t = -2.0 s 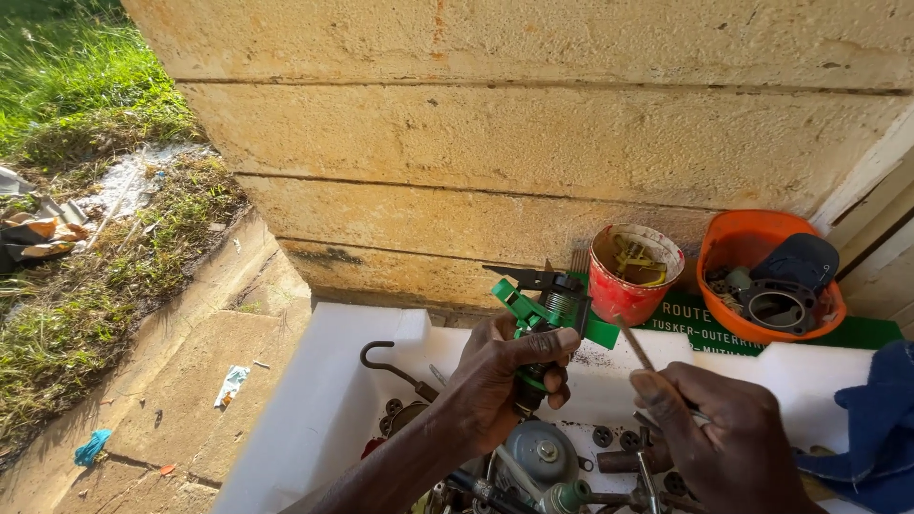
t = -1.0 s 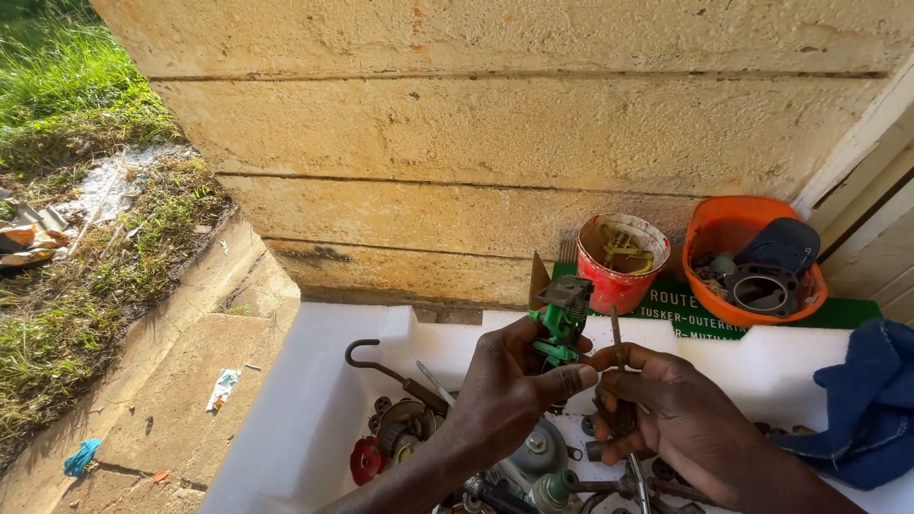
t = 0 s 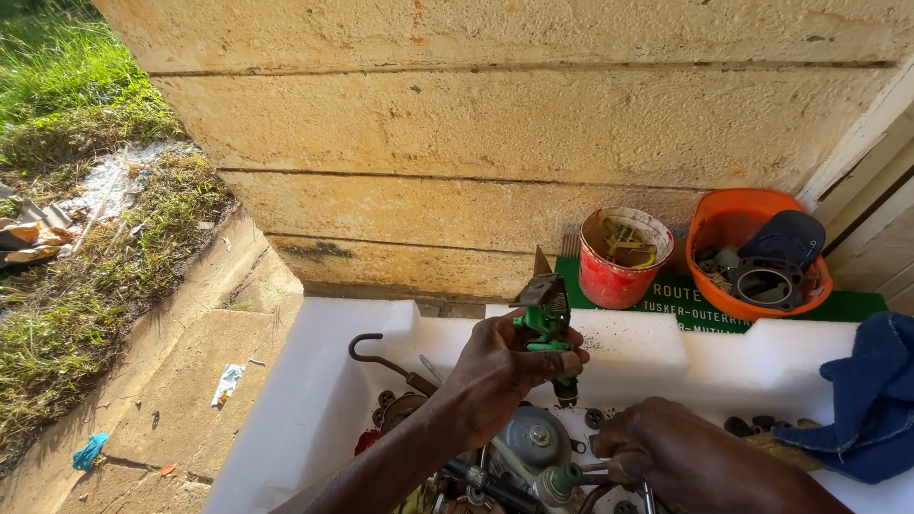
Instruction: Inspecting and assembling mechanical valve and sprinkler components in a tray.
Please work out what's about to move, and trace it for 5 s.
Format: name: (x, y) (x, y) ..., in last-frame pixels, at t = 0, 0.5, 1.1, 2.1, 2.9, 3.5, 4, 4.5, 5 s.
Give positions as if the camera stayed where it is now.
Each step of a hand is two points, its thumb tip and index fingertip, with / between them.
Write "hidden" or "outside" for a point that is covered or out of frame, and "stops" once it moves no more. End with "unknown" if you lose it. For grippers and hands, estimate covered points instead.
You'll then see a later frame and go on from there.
green and black impact sprinkler head: (547, 321) (549, 323) (568, 345) (563, 337) (582, 333) (577, 322) (583, 324) (589, 325) (595, 330)
left hand: (580, 362)/(577, 344) (594, 373)/(583, 331) (612, 392)/(591, 303) (574, 378)/(549, 295) (614, 386)/(536, 265) (600, 375)/(568, 321) (602, 381)/(571, 323) (611, 387)/(575, 328) (612, 392)/(582, 327)
right hand: (617, 456)/(595, 466) (624, 377)/(594, 355) (613, 366)/(595, 334) (597, 375)/(595, 335) (637, 334)/(623, 327) (641, 332)/(640, 338) (639, 349)/(634, 343) (633, 366)/(645, 340) (617, 372)/(617, 357)

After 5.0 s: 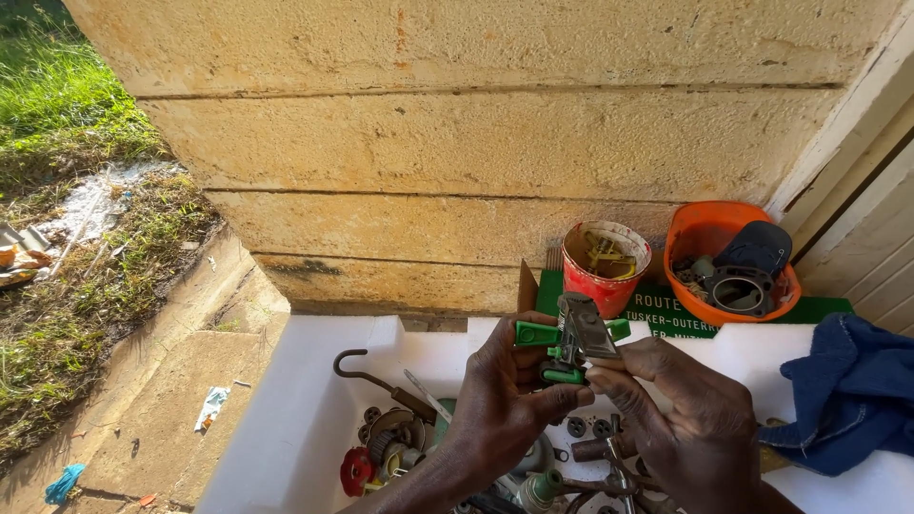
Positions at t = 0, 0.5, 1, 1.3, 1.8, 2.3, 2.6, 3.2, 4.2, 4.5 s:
green and black impact sprinkler head: (576, 337) (577, 338) (572, 333) (576, 337) (560, 322) (567, 330) (560, 318) (562, 318) (563, 318) (568, 321)
left hand: (594, 397)/(564, 335) (594, 395)/(561, 334) (592, 391)/(557, 331) (595, 398)/(560, 334) (582, 379)/(528, 298) (585, 386)/(533, 290) (576, 371)/(503, 282) stops
right hand: (597, 376)/(597, 362) (590, 377)/(599, 361) (600, 374)/(584, 346) (594, 372)/(575, 358) (668, 307)/(658, 284) (605, 369)/(622, 303) (628, 329)/(638, 293) (613, 347)/(632, 291) (604, 356)/(625, 290) (615, 349)/(631, 291)

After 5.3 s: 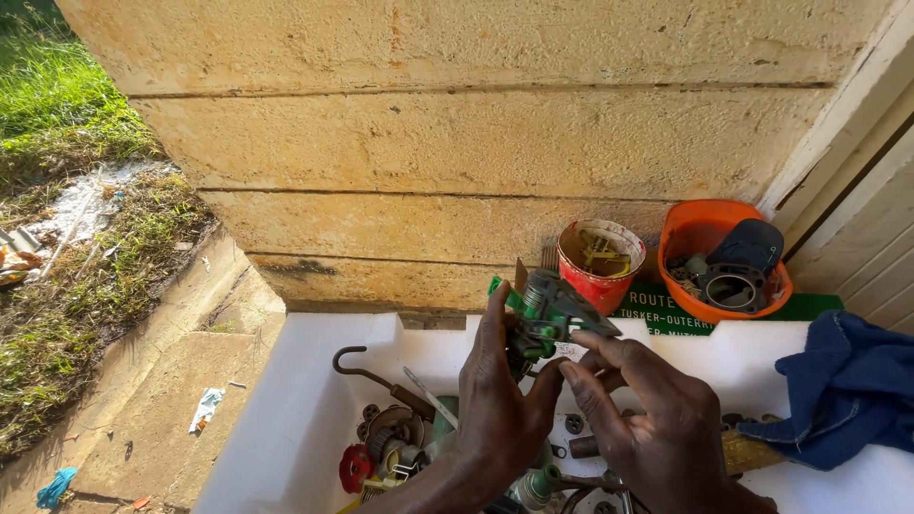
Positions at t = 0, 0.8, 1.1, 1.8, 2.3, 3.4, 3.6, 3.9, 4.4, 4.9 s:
green and black impact sprinkler head: (546, 317) (563, 319) (572, 327) (572, 328) (572, 332) (570, 331) (571, 330) (569, 323) (575, 319) (579, 317)
left hand: (560, 359)/(505, 281) (573, 367)/(545, 315) (572, 369)/(555, 331) (562, 368)/(554, 330) (568, 371)/(555, 338) (568, 367)/(555, 333) (571, 366)/(552, 324) (575, 356)/(575, 355) (582, 363)/(578, 359) (578, 365)/(575, 354)
right hand: (572, 371)/(579, 330) (614, 339)/(622, 321) (603, 342)/(616, 301) (611, 328)/(593, 365) (615, 330)/(599, 369) (605, 341)/(600, 363) (611, 331)/(597, 368) (611, 333)/(609, 370) (610, 333)/(627, 368) (622, 315)/(606, 354)

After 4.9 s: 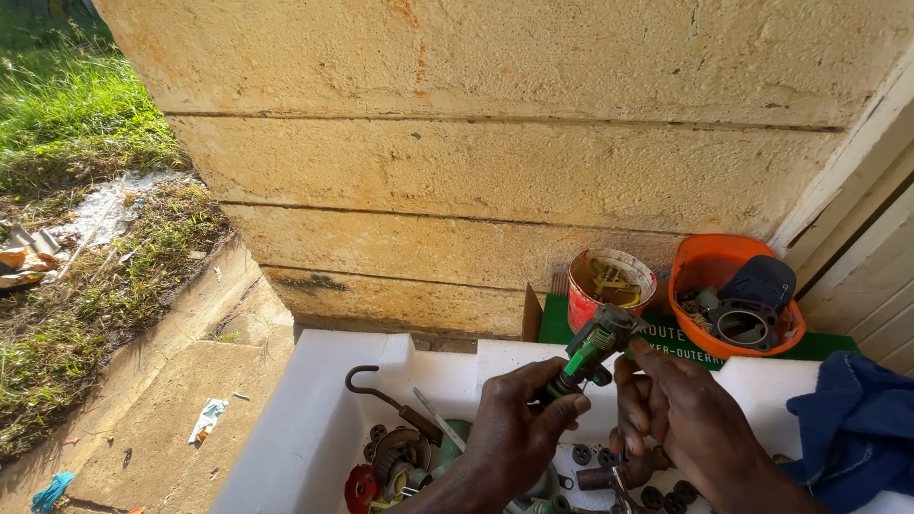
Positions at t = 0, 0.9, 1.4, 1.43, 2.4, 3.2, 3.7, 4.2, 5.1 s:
green and black impact sprinkler head: (591, 350) (584, 355) (571, 343) (571, 345) (576, 355) (580, 357) (577, 355) (586, 368) (556, 343)
left hand: (589, 397)/(587, 386) (582, 395)/(577, 399) (590, 392)/(590, 374) (593, 393)/(595, 373) (568, 394)/(600, 389) (551, 397)/(588, 380) (547, 384)/(586, 383) (560, 399)/(580, 404) (571, 387)/(581, 367)
right hand: (634, 350)/(617, 387) (619, 363)/(619, 403) (596, 391)/(594, 380) (596, 391)/(595, 377) (617, 378)/(613, 345) (628, 383)/(627, 368) (619, 383)/(601, 373) (635, 381)/(627, 367) (626, 381)/(616, 347)

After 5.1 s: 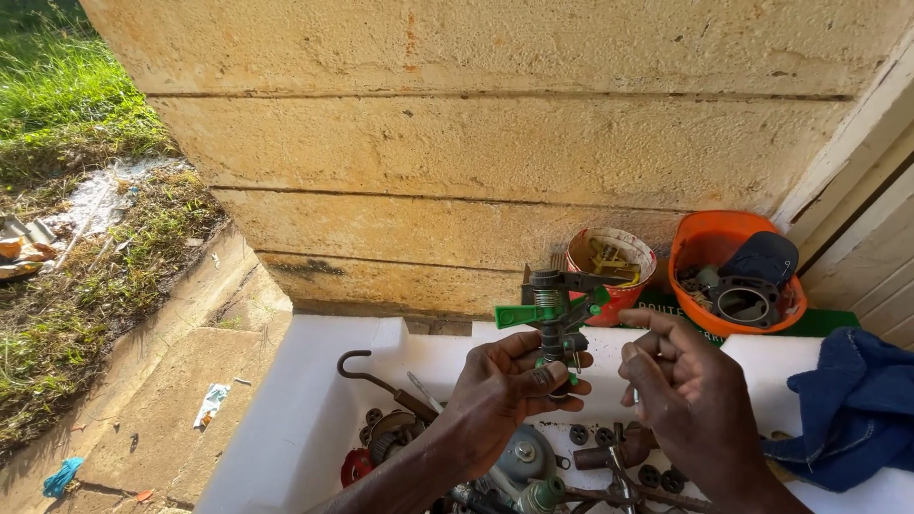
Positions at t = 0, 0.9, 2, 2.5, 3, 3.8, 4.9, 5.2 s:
green and black impact sprinkler head: (553, 320) (555, 318) (590, 348) (580, 326) (561, 324) stops
left hand: (568, 363)/(579, 343) (569, 364)/(570, 351) (574, 382)/(565, 352) (559, 361)/(588, 363) (544, 356)/(572, 372) (560, 367)/(581, 345) (561, 359)/(588, 359) (559, 360)/(586, 355)
right hand: (624, 356)/(614, 323) (617, 351)/(600, 343) (624, 345)/(613, 356) (631, 338)/(615, 341) (604, 355)/(590, 354) (588, 385)/(584, 369) (593, 374)/(583, 376) (584, 378)/(573, 378)

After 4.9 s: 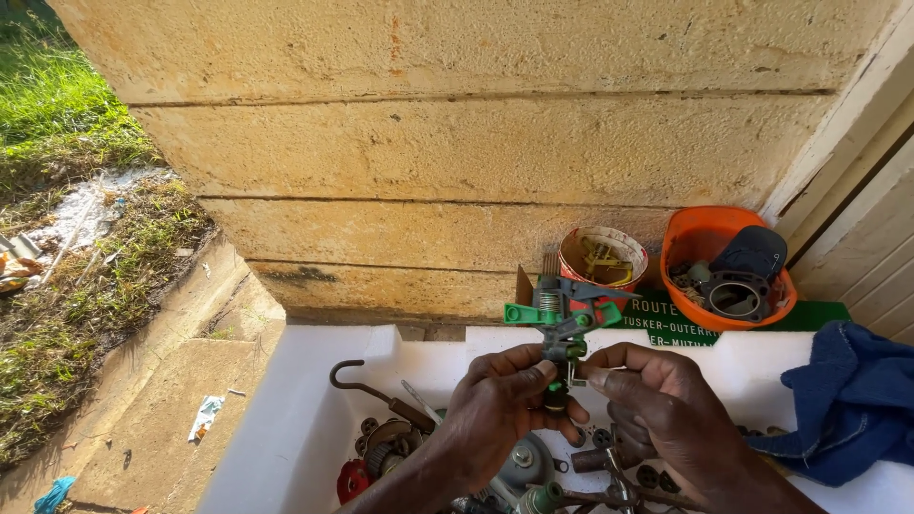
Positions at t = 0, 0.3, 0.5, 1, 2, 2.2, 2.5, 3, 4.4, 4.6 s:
left hand: (557, 363)/(584, 361) (555, 363)/(583, 358) (552, 362)/(580, 355) (553, 366)/(574, 358) (547, 366)/(575, 359) (547, 358)/(567, 354) (550, 365)/(575, 367) (548, 359)/(576, 367) (552, 356)/(581, 357) (556, 360)/(586, 355)
right hand: (590, 376)/(580, 379) (581, 380)/(570, 380) (581, 380)/(571, 384) (582, 380)/(570, 378) (578, 391)/(573, 395) (586, 367)/(575, 359) (574, 383)/(560, 382) (576, 383)/(571, 385) (577, 378)/(566, 371) (580, 375)/(568, 372)

